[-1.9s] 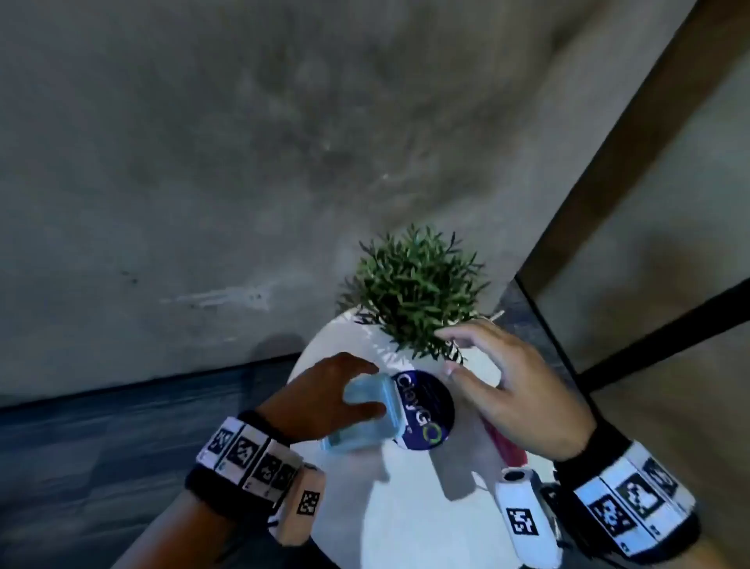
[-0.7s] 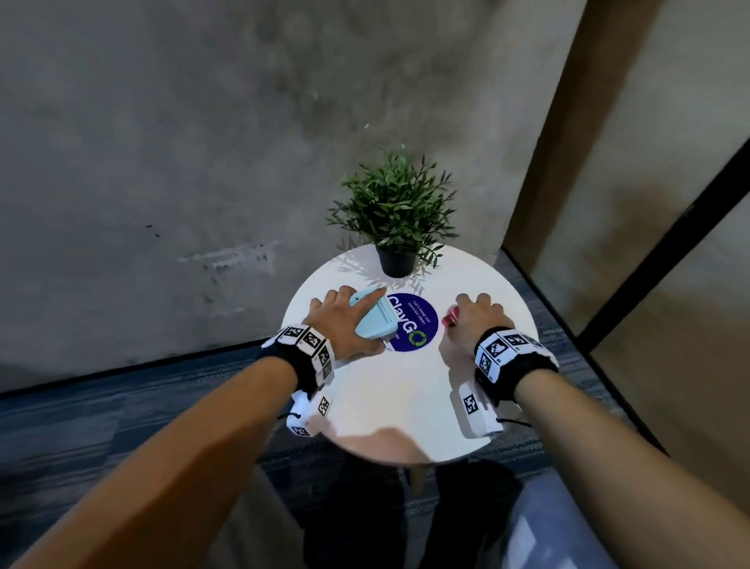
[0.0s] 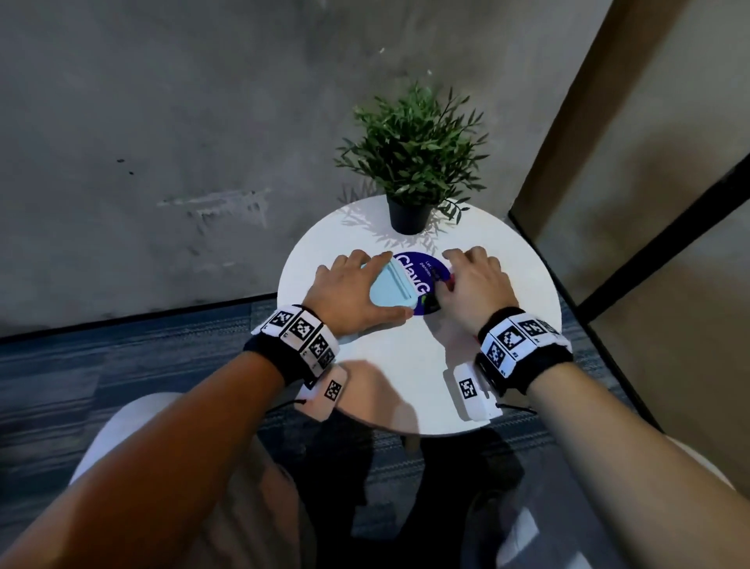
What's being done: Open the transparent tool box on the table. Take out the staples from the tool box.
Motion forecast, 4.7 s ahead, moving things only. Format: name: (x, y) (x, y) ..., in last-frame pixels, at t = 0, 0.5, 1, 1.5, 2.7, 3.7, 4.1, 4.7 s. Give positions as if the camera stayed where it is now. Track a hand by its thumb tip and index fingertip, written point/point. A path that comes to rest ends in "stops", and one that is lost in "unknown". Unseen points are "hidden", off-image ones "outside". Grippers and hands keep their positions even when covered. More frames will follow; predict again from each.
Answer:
light blue box lid: (388, 285) (392, 289) (376, 291) (375, 291) (369, 269) (355, 250) (362, 254) (362, 254)
transparent tool box: (388, 296) (391, 300) (376, 303) (376, 304) (374, 302) stops
left hand: (411, 309)/(387, 252) (409, 312)/(405, 260) (329, 277)/(337, 280) (333, 270)/(337, 278) (369, 301)/(358, 247) (371, 252)/(358, 244) (369, 257)/(366, 258) (363, 308)/(373, 300)
right hand: (440, 283)/(448, 257) (417, 286)/(408, 276) (420, 280)/(401, 264) (419, 278)/(407, 267) (379, 318)/(399, 276) (388, 319)/(398, 266) (385, 305)/(394, 300) (390, 301)/(395, 305)

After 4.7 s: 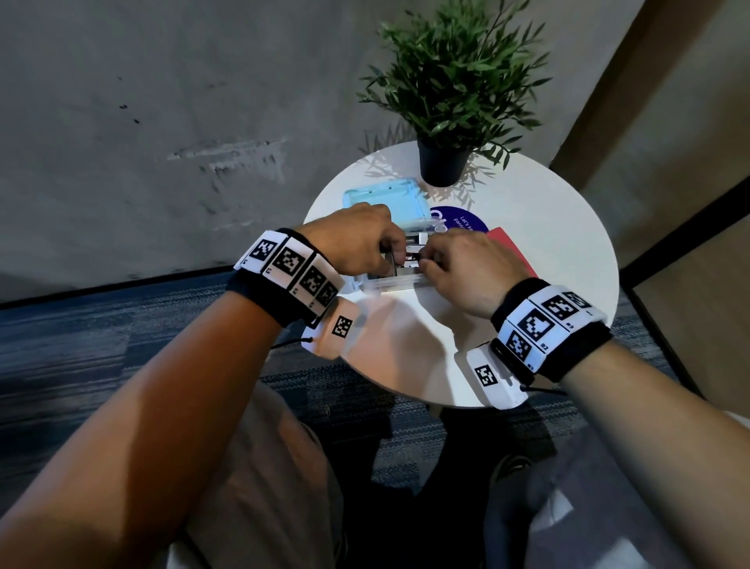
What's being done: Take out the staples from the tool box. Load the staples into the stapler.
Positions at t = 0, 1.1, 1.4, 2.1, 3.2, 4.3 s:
red stapler: (510, 251) (510, 251) (510, 251) (510, 251) hidden (488, 242)
silver strip of staples: hidden (408, 231) (413, 230) (408, 214) (423, 220) hidden
left hand: (391, 269)/(402, 260) (414, 237)/(411, 228) (406, 235)/(407, 218) (394, 202)/(392, 200) (412, 208)/(422, 205) (466, 198)/(464, 224)
right hand: (422, 260)/(427, 265) (412, 251)/(421, 245) (429, 238)/(427, 242) (433, 237)/(431, 245) (429, 227)/(436, 216) (474, 242)/(491, 239)

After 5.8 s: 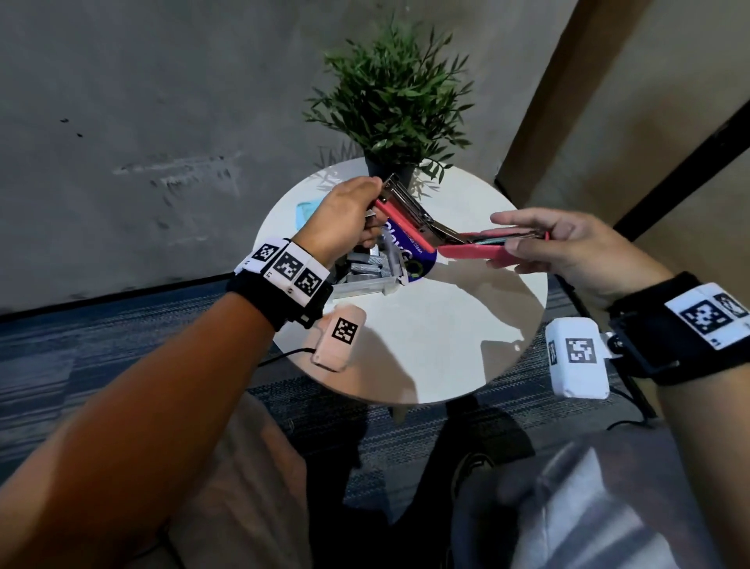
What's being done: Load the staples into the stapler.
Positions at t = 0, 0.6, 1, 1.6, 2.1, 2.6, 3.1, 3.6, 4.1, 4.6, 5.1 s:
red stapler: (441, 241) (448, 273) (466, 262) (448, 264) (444, 273) (444, 273) stops
silver strip of staples: hidden hidden hidden (396, 213) (397, 222) (395, 227) (402, 226) (400, 232) stops
left hand: (378, 182)/(381, 200) (398, 196)/(409, 217) (377, 205)/(396, 214) (389, 208)/(396, 200) (395, 210)/(396, 207) (401, 215)/(401, 211) (401, 218)/(404, 209) (397, 221)/(406, 221) (393, 222)/(401, 223) (396, 223)/(404, 225) (409, 228)/(395, 214)
right hand: (504, 249)/(490, 220) (420, 261)/(426, 257) (447, 230)/(449, 245) (430, 247)/(423, 240) (425, 252)/(418, 247) (425, 252)/(420, 251) (424, 252)/(421, 253) (421, 255)/(418, 257) stops

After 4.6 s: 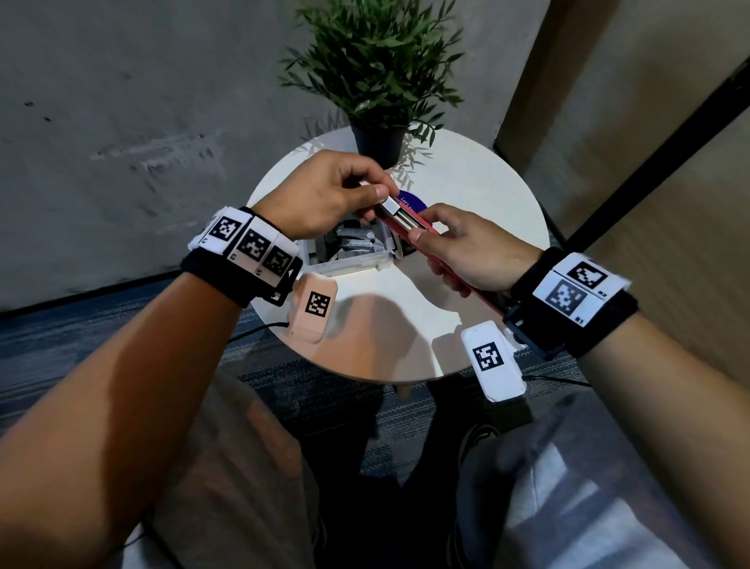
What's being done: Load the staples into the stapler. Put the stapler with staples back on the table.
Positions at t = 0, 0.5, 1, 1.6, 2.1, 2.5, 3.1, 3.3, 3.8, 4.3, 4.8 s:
red stapler: (436, 248) (436, 248) (436, 247) (434, 218) (462, 201) (446, 199) (433, 186) (425, 186) (431, 211) (444, 198) (468, 204)
silver strip of staples: (389, 205) (387, 202) (403, 218) hidden hidden hidden hidden hidden hidden hidden hidden
left hand: (384, 191)/(393, 193) (399, 196)/(383, 182) (407, 207)/(398, 183) (378, 183)/(384, 186) (408, 223)/(403, 212) (419, 204)/(415, 200) (409, 192)/(410, 194) (406, 190)/(408, 192) (412, 202)/(413, 177) (414, 207)/(420, 174) (416, 230)/(423, 225)
right hand: (409, 227)/(408, 230) (410, 225)/(408, 230) (410, 224)/(409, 229) (436, 224)/(454, 221) (502, 167)/(519, 162) (443, 179)/(451, 167) (432, 196)/(436, 133) (415, 214)/(417, 148) (420, 211)/(434, 208) (422, 200)/(442, 178) (457, 212)/(472, 214)

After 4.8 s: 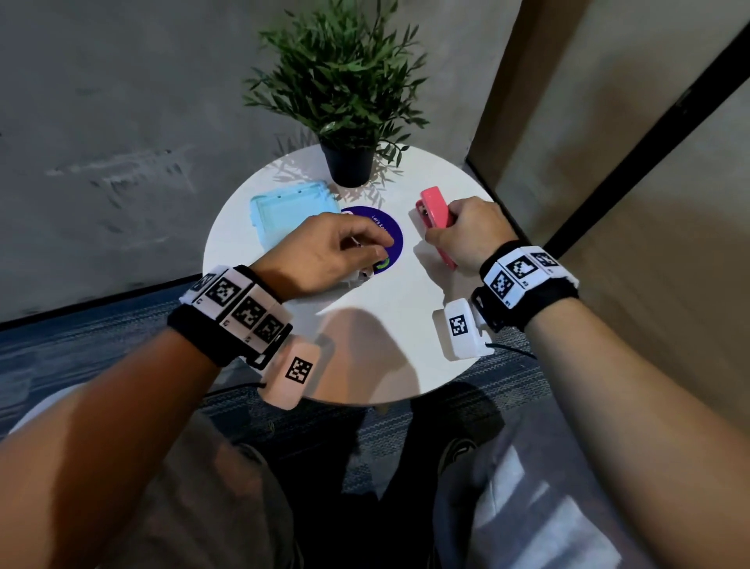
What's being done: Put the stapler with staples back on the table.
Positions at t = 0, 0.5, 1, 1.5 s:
red stapler: (437, 223) (428, 220) (426, 220) (421, 203)
left hand: (384, 250)/(391, 245) (387, 279)/(398, 270) (371, 334)/(379, 319) (360, 331)/(359, 316)
right hand: (426, 231)/(441, 232) (422, 226)/(435, 225) (423, 226)/(436, 223) (397, 204)/(420, 181)

